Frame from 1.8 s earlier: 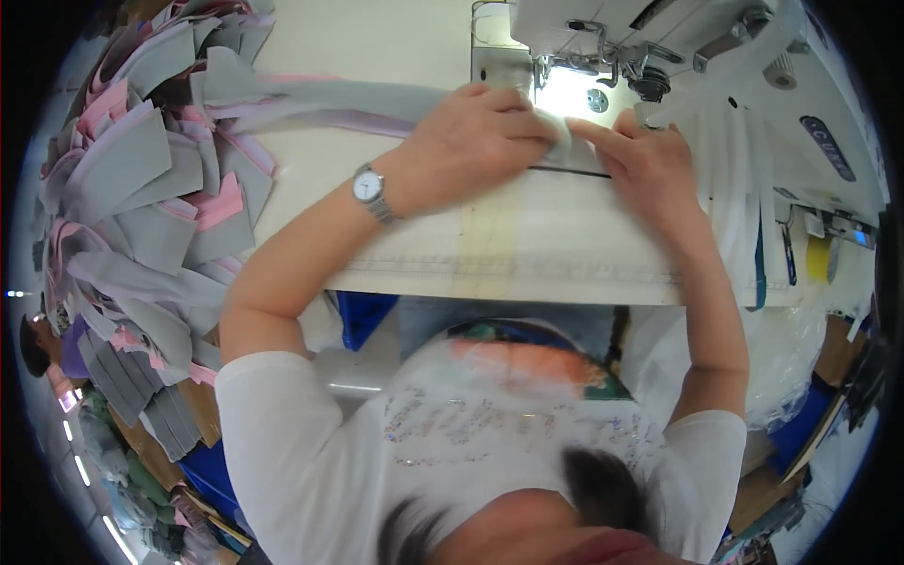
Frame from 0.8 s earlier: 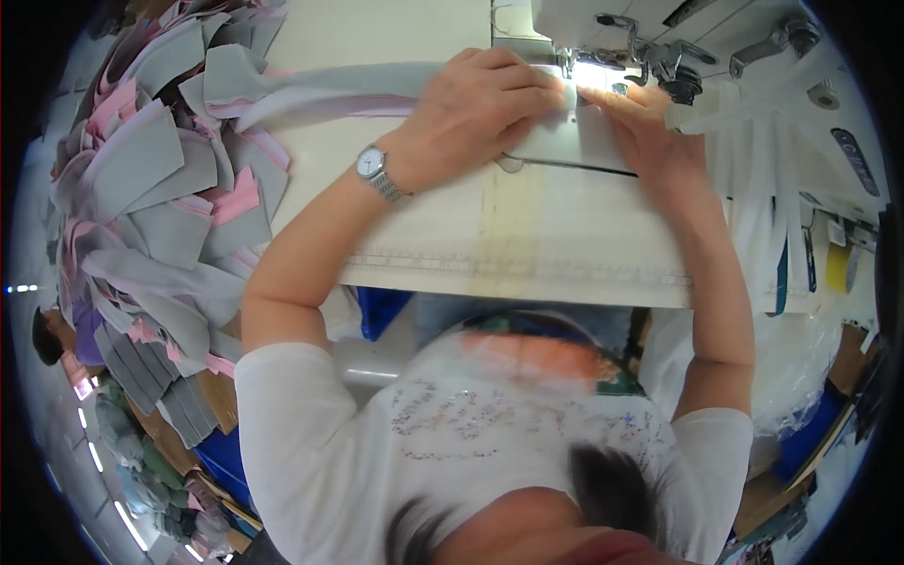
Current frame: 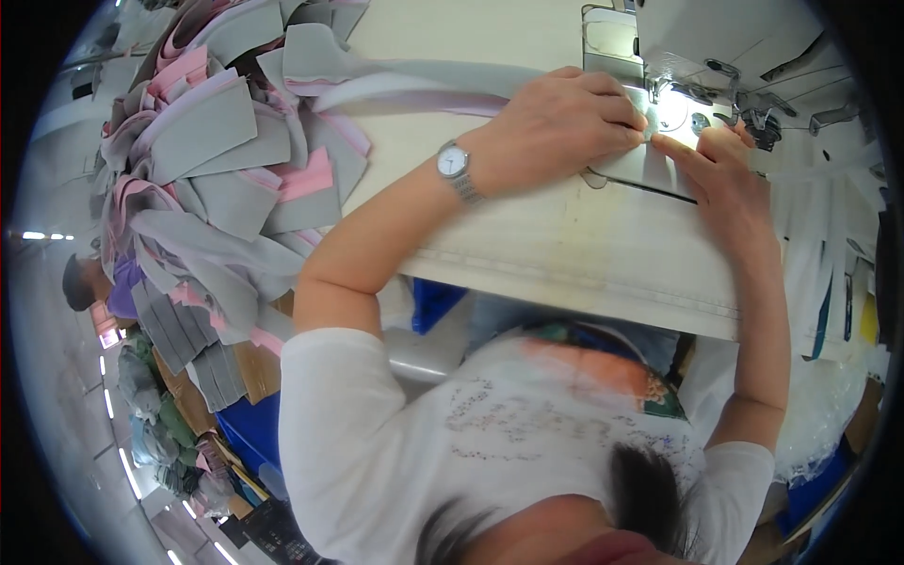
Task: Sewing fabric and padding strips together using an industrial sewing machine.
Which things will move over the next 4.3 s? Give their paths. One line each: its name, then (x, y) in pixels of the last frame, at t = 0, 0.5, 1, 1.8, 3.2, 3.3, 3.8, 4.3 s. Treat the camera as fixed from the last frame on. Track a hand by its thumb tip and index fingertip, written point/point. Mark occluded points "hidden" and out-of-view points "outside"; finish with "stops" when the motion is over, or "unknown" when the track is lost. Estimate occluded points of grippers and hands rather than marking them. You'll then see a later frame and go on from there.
grey and pink layered fabric strip: (473, 88) (465, 67) (470, 108) (443, 180) (472, 159) (483, 167) (548, 229) (566, 222)
left hand: (609, 148)/(635, 139) (599, 110)/(628, 102) (599, 117)/(626, 103) (602, 97)/(612, 74) (690, 188)/(694, 165) (569, 125)/(548, 79) (538, 143)/(550, 115) (595, 179)/(608, 146)
right hand: (687, 165)/(661, 143) (680, 144)/(651, 124) (680, 145)/(655, 126) (716, 112)/(696, 117) (797, 516)/(803, 497) (768, 395)/(778, 370) (618, 197)/(604, 171) (611, 230)/(611, 202)

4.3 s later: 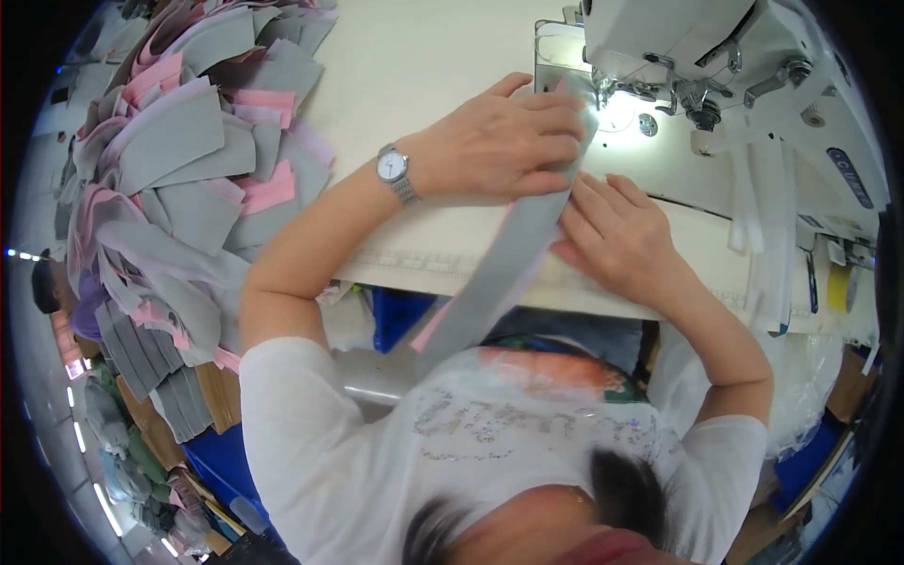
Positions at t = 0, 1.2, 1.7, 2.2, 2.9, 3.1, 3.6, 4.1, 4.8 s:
grey and pink layered fabric strip: (528, 226) (558, 235) (561, 227) (565, 203) (561, 228) (562, 237) (565, 233) (578, 244) (562, 260)
left hand: (555, 183)/(566, 151) (570, 199)/(585, 161) (577, 187)/(581, 166) (580, 160)/(581, 143) (531, 327)/(534, 277) (510, 313)/(501, 276) (530, 321)/(518, 305) (551, 318)/(553, 307) (537, 357)/(529, 315)
right hand: (572, 230)/(571, 203) (592, 246)/(587, 227) (599, 235)/(594, 218) (603, 214)/(599, 197) (592, 189)/(608, 170) (590, 268)/(602, 257) (549, 294)/(562, 299) (553, 317)/(546, 308) (549, 337)/(537, 309)

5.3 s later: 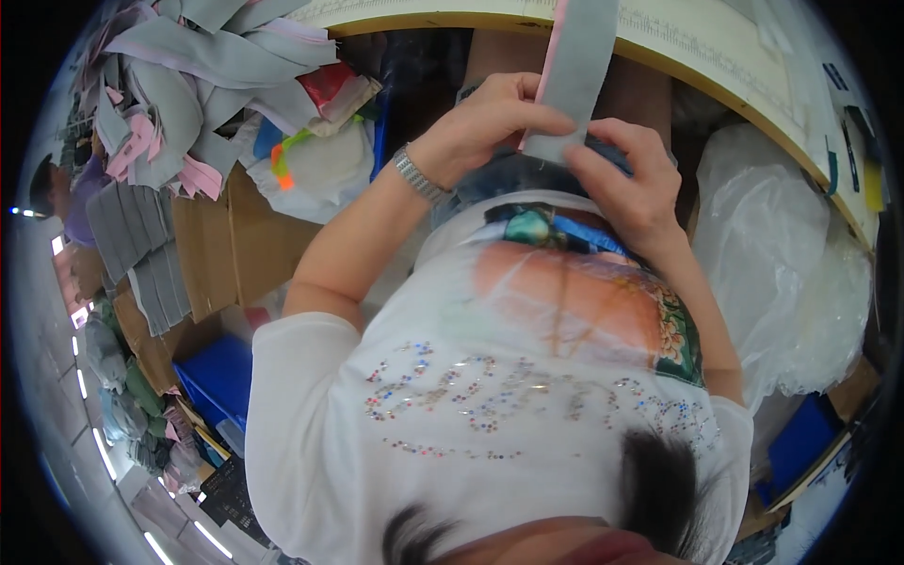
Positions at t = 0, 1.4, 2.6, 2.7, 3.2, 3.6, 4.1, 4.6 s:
grey and pink layered fabric strip: (585, 21) outside outside outside outside (575, 3) (579, 16) (571, 17)
left hand: (565, 129)/(571, 110) outside outside outside outside (559, 25)/(572, 9) outside outside
right hand: (588, 171)/(572, 148) (615, 180)/(617, 166) (638, 164)/(650, 147) (607, 175)/(607, 155) (559, 184)/(571, 183) (551, 195)/(570, 194) (556, 197)/(570, 194) (547, 198)/(563, 197)

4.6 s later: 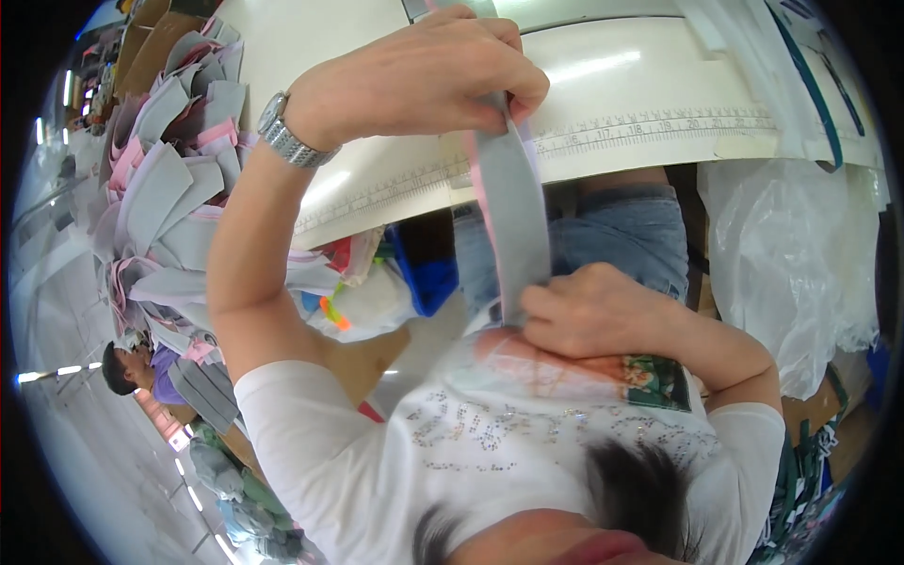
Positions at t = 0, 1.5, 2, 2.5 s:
grey and pink layered fabric strip: (501, 148) (487, 53) (475, 33) (472, 18)
left hand: (482, 126)/(506, 112) (500, 137)/(488, 99) (498, 66)/(494, 41) (514, 158)/(506, 119)
right hand: (546, 333)/(560, 326) (556, 308)/(563, 302) (558, 260)/(557, 250) (556, 247)/(555, 236)

